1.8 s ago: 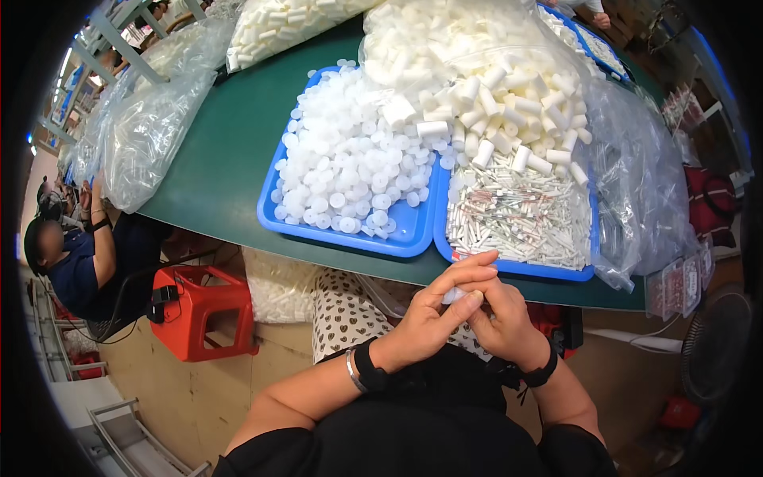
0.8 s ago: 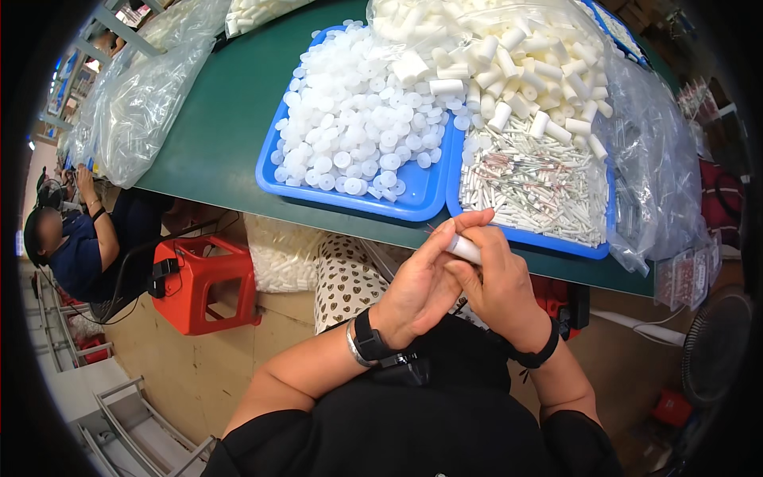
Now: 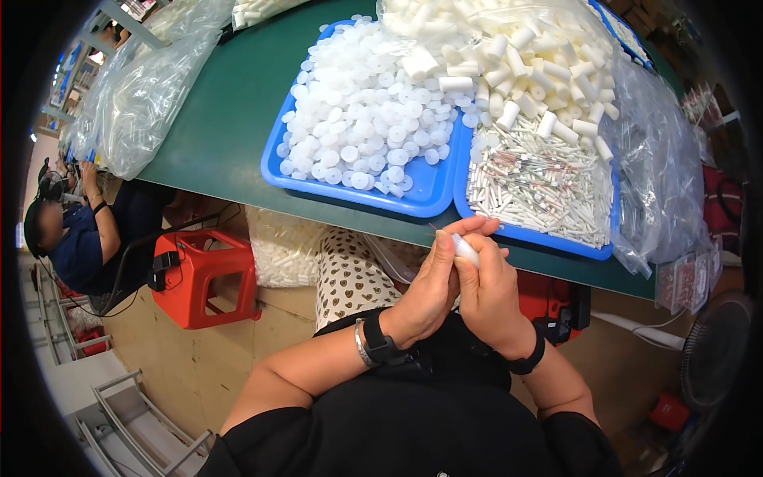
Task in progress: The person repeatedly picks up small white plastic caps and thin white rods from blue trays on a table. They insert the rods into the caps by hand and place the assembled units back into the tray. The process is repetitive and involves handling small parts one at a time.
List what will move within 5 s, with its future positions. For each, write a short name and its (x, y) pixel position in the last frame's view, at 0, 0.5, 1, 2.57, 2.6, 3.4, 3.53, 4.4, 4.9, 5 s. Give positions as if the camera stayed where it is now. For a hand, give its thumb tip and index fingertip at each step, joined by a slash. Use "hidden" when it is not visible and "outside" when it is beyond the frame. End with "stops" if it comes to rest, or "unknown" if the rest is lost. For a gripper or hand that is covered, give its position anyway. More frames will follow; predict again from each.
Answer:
capped white cylinder assembly: (466, 250) (450, 273) hidden hidden hidden hidden hidden hidden hidden hidden
translucent round cap: hidden hidden hidden (459, 215) (459, 215) (464, 220) (463, 220) (467, 219) (480, 228) (479, 227)
left hand: (441, 229)/(485, 220) (434, 230)/(475, 230) (396, 248)/(408, 255) (440, 198)/(468, 212) (440, 197)/(467, 212) (454, 211)/(474, 215) (453, 212)/(473, 215) (455, 209)/(477, 218) (471, 225)/(490, 226) (470, 227)/(488, 225)
right hand: (461, 258)/(463, 240) (461, 255)/(434, 279) (431, 272)/(440, 252) (503, 247)/(508, 237) (503, 247)/(509, 237) (512, 238)/(518, 233) (510, 243)/(515, 236) (505, 248)/(504, 239) (494, 239)/(496, 237) (493, 239)/(495, 236)

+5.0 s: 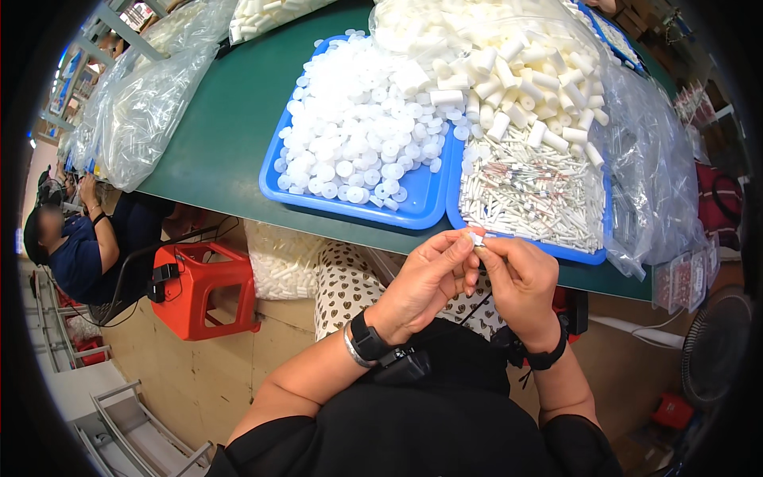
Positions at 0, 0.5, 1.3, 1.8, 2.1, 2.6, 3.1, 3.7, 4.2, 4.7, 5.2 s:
translucent round cap: (471, 237) (452, 228) (435, 202) (443, 207) (465, 219) (458, 226) (470, 232) (466, 254) (474, 263) (455, 259) (438, 237)
thin white wired rod: (480, 241) (475, 247) (464, 214) (470, 219) (477, 226) (474, 250) (482, 260) (472, 284) (484, 286) (484, 294) (480, 257)
white foam cylinder: (554, 141) (554, 141) (554, 141) (554, 141) (554, 141) (552, 139) (496, 230) (482, 270) (486, 277) (476, 276) (463, 247)
clear plastic tube: hidden hidden hidden hidden hidden hidden hidden hidden hidden (618, 197) (593, 199)
left hand: (462, 237)/(481, 235) (438, 225)/(458, 220) (424, 199)/(442, 186) (436, 209)/(447, 189) (457, 222)/(469, 200) (445, 215)/(469, 213) (462, 226)/(486, 218) (464, 252)/(477, 252) (480, 279)/(486, 252) (475, 258)/(477, 262) (456, 227)/(464, 238)
right hand: (485, 248)/(487, 245) (495, 204)/(503, 205) (497, 230)/(499, 222) (495, 228)/(497, 223) (487, 230)/(474, 232) (556, 148)/(560, 146) (504, 234)/(493, 219) (482, 267)/(476, 260) (488, 277)/(492, 263) (617, 213)/(627, 209) (596, 217)/(598, 201)

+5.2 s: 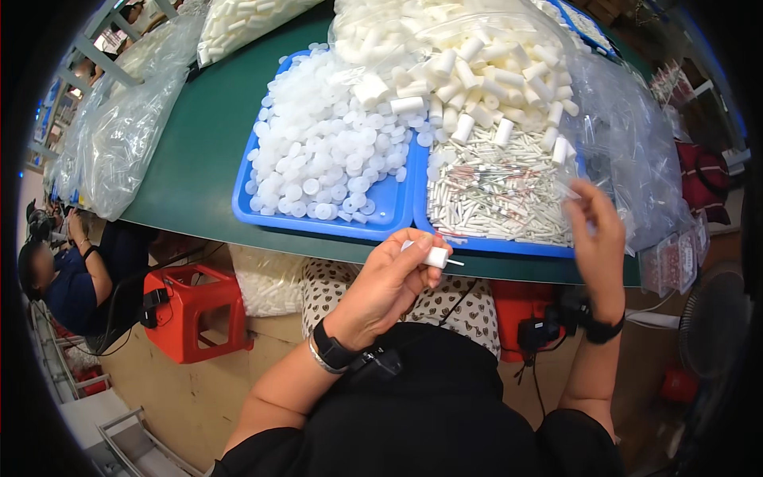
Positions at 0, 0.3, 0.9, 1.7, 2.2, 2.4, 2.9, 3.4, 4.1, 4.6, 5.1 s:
translucent round cap: (408, 247) (416, 248) (413, 255) (429, 262) (434, 265) (428, 262) (424, 256) (420, 264) (397, 283) hidden hidden
white foam cylinder: (432, 255) (440, 253) (435, 253) (446, 267) (440, 270) (440, 268) (434, 265) (426, 281) (407, 288) hidden hidden
clear plastic tube: (568, 192) (475, 268) (467, 257) (451, 267) (446, 271) (446, 268) (440, 265) (434, 283) (412, 288) hidden hidden
left hand: (424, 235)/(434, 245) (427, 234)/(439, 237) (439, 252)/(441, 243) (424, 243)/(457, 225) (421, 248)/(454, 232) (417, 239)/(456, 230) (407, 237)/(454, 228) (399, 241)/(445, 232) (370, 275)/(384, 274) (390, 217)/(393, 197) (396, 178)/(399, 153)
right hand: (572, 210)/(573, 193) (470, 282)/(471, 253) (458, 274)/(465, 249) (441, 275)/(449, 254) (433, 275)/(441, 259) (434, 276)/(440, 253) (427, 271)/(437, 246) (436, 262)/(420, 288) (399, 298)/(408, 282) (479, 219)/(483, 212) (480, 170)/(486, 172)

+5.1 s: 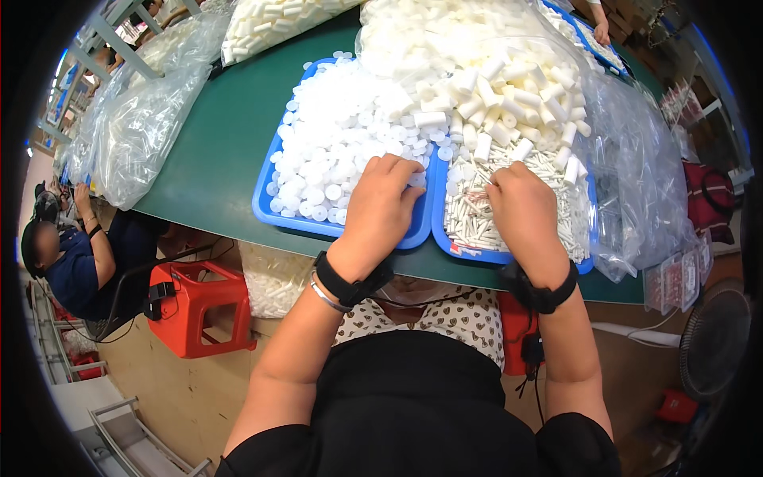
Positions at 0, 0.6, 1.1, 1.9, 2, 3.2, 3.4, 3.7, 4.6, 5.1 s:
translucent round cap: hidden (456, 247) (459, 252) (455, 255) (455, 255) (438, 242) (435, 238) (431, 237) (454, 240) (444, 239)
thin white wired rod: hidden (507, 228) (504, 231) (487, 258) (487, 255) (458, 262) (460, 255) (460, 245) (467, 247) (463, 260)
left hand: (414, 190)/(418, 165) (441, 243)/(462, 229) (442, 246)/(466, 236) (443, 250)/(463, 235) (444, 250)/(463, 236) (428, 241)/(446, 235) (424, 239)/(442, 228) (424, 238)/(438, 222) (447, 247)/(457, 222) (434, 238)/(451, 225)
right hand: (495, 185)/(500, 187) (487, 242)/(481, 234) (482, 244)/(477, 232) (469, 257)/(469, 245) (469, 258)/(469, 242) (470, 250)/(471, 247) (475, 225)/(479, 223) (481, 226)/(484, 222) (478, 247)/(474, 248) (536, 162)/(524, 148)

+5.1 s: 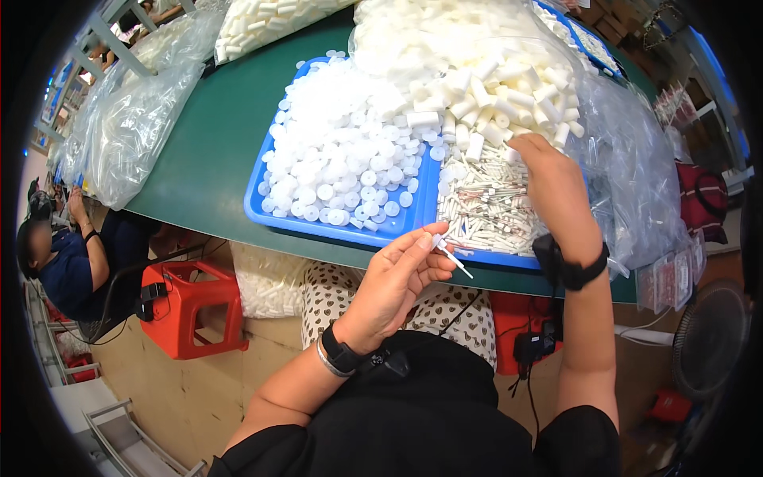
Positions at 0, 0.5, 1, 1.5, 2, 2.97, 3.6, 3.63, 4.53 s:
translucent round cap: (436, 240) (435, 240) (448, 258) (446, 250) (448, 248) (432, 266) (418, 260) (419, 261) (436, 288)
thin white wired rod: (455, 260) (456, 265) (463, 281) (462, 272) (471, 262) (472, 288) (465, 266) (465, 265) hidden
white foam cylinder: (513, 153) (509, 189) (481, 254) (473, 244) (462, 255) (455, 276) (444, 263) (444, 263) (449, 288)
clear plastic tube: hidden hidden hidden hidden hidden (572, 215) (471, 267) (469, 267) (452, 288)
left hand: (426, 238)/(443, 226) (425, 237)/(448, 228) (440, 254)/(457, 249) (438, 247)/(457, 240) (440, 250)/(452, 242) (452, 264)/(456, 256) (444, 257)/(449, 254) (444, 258)/(449, 254) (438, 270)/(472, 249)
right hand: (529, 163)/(517, 149) (512, 204)/(516, 189) (473, 264)/(480, 254) (476, 255)/(475, 234) (465, 271)/(471, 260) (571, 222)/(582, 214) (472, 285)/(474, 263) (470, 284)/(472, 262) (447, 292)/(452, 274)

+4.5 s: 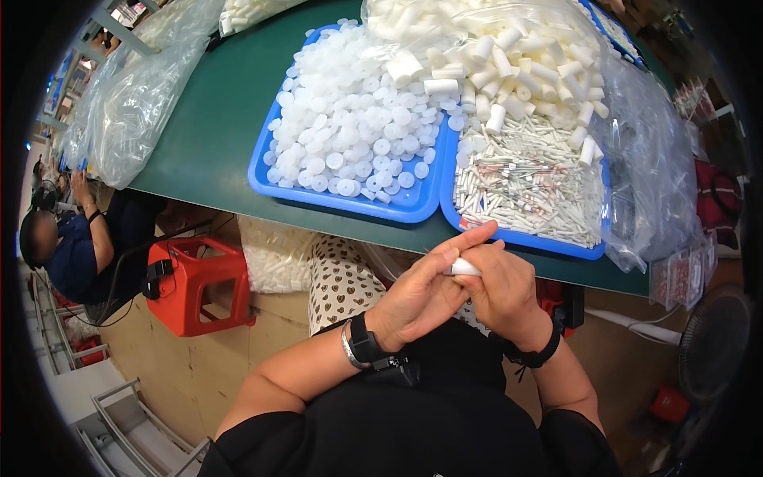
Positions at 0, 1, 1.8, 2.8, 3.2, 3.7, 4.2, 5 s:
translucent round cap: (451, 266) (433, 249) (416, 272) hidden hidden hidden hidden hidden
white foam cylinder: (465, 267) (447, 257) (429, 277) hidden hidden hidden hidden hidden
clear plastic tube: (467, 267) (450, 258) (430, 279) hidden hidden hidden hidden hidden
thin white wired rod: hidden hidden hidden hidden (540, 227) (518, 239) (487, 256) (468, 244)
left hand: (455, 247)/(490, 226) (416, 235)/(467, 224) (410, 265)/(437, 281) (410, 187)/(413, 172) (444, 211)/(452, 208) (432, 219)/(469, 227) (441, 230)/(465, 231) (449, 234)/(469, 229)
right hand: (462, 271)/(469, 252) (441, 261)/(443, 249) (422, 278)/(426, 275) (536, 196)/(535, 190) (529, 236)/(525, 221) (496, 250)/(497, 231) (478, 254)/(479, 246) (475, 255)/(475, 242)

